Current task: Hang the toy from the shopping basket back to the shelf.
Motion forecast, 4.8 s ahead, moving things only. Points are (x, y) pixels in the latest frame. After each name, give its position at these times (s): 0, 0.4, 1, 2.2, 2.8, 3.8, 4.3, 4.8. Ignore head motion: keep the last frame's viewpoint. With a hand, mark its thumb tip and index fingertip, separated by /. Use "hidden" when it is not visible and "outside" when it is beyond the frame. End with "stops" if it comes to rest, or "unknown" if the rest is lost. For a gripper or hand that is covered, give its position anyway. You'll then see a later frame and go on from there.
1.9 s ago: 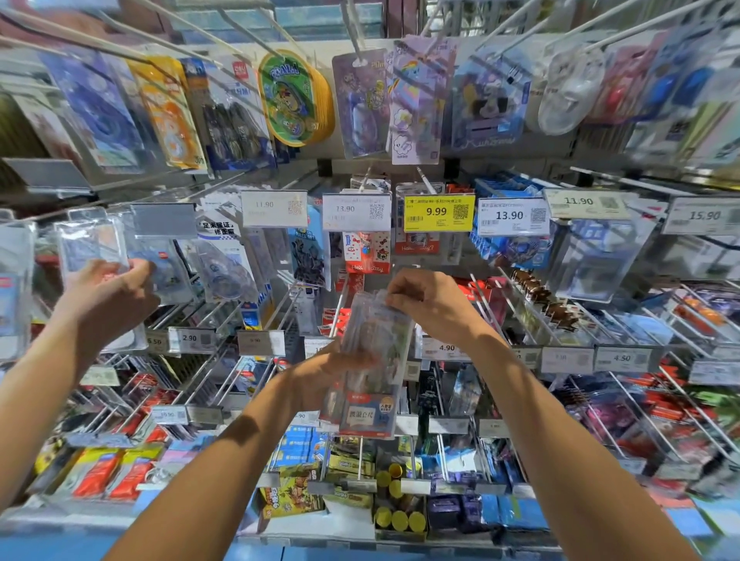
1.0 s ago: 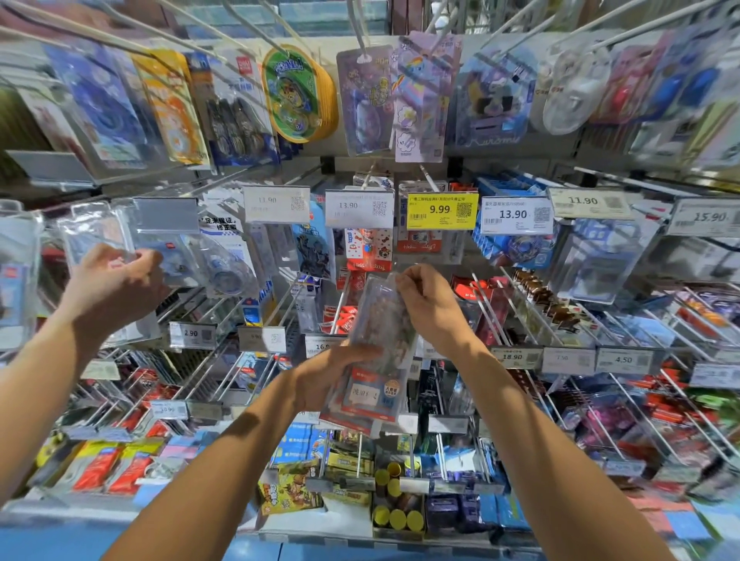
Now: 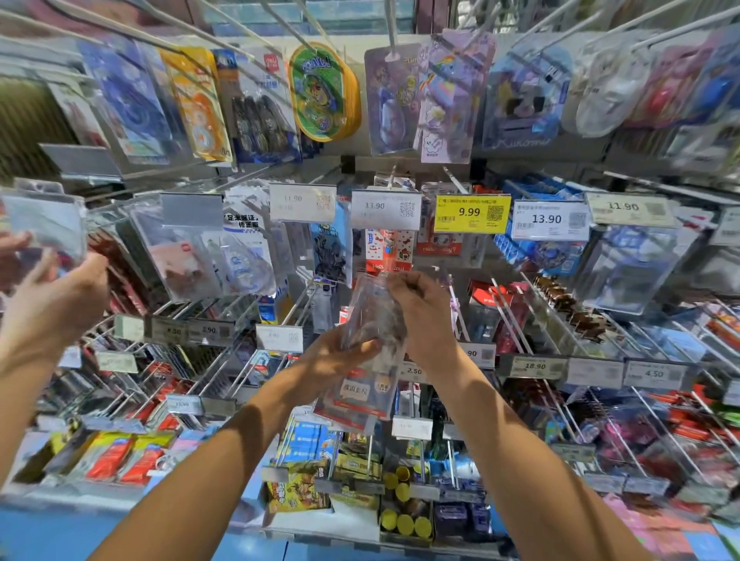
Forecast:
clear blister pack with red label: (372, 347) (376, 342) (365, 331) (321, 291) (316, 276) (317, 272) (310, 269) (316, 267)
clear blister pack with red label: (333, 391) (340, 362) (323, 357) (279, 331) (273, 316) (279, 312) (283, 307) (286, 303)
hinged 11.90 price tag holder: (303, 204) (303, 204) (303, 204) (298, 165) (299, 168) (300, 167) (294, 166) (309, 164)
left hand: (383, 346)/(385, 339) (346, 313)/(360, 315) (359, 297)/(365, 303) (316, 265)/(301, 292) (307, 251)/(292, 272) (304, 244)/(302, 268) (305, 238)/(302, 270) (305, 235)/(300, 269)
right hand: (387, 281)/(386, 283) (398, 273)/(393, 280) (364, 270)/(365, 278) (322, 172)/(347, 195) (319, 166)/(344, 193) (322, 164)/(350, 192) (317, 178)/(323, 195) (319, 207)/(327, 205)

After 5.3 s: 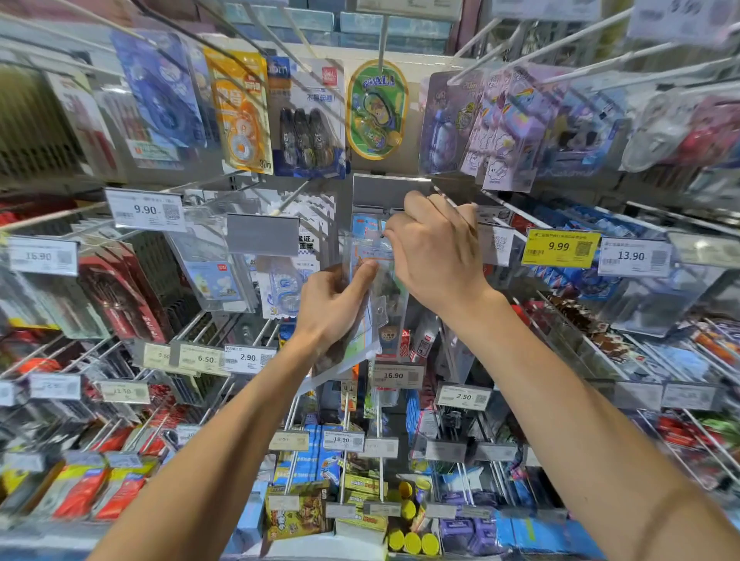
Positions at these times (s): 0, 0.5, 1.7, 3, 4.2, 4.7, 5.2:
clear blister pack with red label: (349, 332) (354, 321) (355, 324) (370, 323) (375, 300) (376, 296) (373, 287)
hinged 11.90 price tag holder: (390, 192) (391, 196) (386, 230) (386, 230) (384, 197) stops
left hand: (373, 260)/(355, 302) (366, 249)/(350, 292) (359, 258)/(357, 292) (374, 272)/(375, 280) (366, 246)/(376, 253) (368, 238)/(376, 246) (368, 230)/(372, 241)
right hand: (405, 243)/(405, 241) (404, 239)/(405, 243) (396, 300)/(394, 294) (399, 264)/(408, 259) (400, 187)/(401, 194) (399, 188)/(402, 198) (399, 191)/(402, 202)

